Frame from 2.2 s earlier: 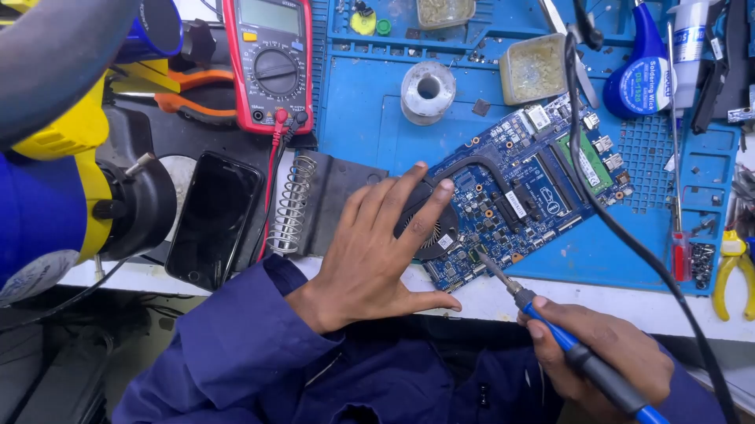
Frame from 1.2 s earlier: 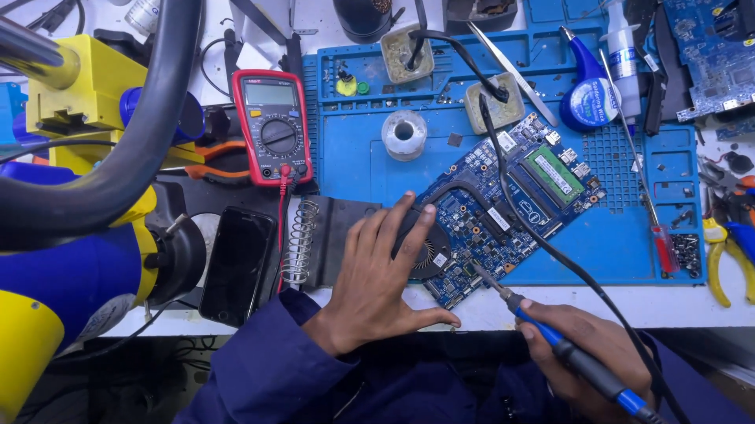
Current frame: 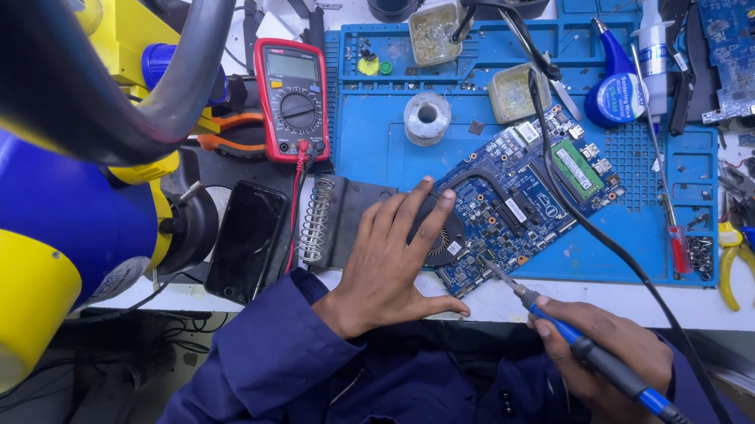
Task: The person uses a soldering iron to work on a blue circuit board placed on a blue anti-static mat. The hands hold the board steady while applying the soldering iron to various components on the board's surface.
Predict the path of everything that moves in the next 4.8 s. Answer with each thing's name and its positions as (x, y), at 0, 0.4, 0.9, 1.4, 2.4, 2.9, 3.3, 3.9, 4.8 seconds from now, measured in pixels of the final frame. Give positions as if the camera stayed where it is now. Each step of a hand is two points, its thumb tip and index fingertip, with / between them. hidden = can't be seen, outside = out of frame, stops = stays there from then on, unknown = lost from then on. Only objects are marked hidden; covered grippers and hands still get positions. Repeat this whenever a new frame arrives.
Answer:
right hand: (543, 323)/(541, 303) (544, 327)/(540, 303) (541, 317)/(539, 299) (539, 313)/(540, 295) (537, 314)/(540, 292) (541, 309)/(545, 288) (540, 314)/(541, 290) stops

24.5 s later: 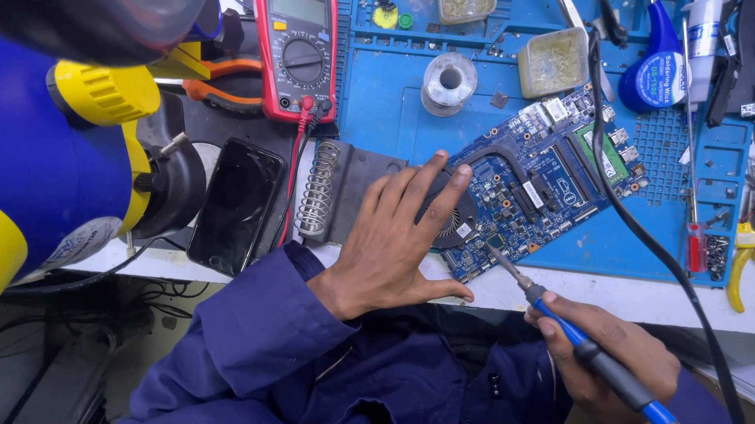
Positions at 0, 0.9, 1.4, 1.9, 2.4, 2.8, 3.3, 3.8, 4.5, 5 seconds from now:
blue and black soldering iron: (586, 350) (593, 341) (592, 341) (608, 343) (598, 341) (587, 347) stops
right hand: (545, 311)/(545, 295) (554, 306)/(556, 288) (555, 306)/(556, 289) (564, 307)/(564, 285) (555, 306)/(556, 287) (548, 312)/(547, 291) stops

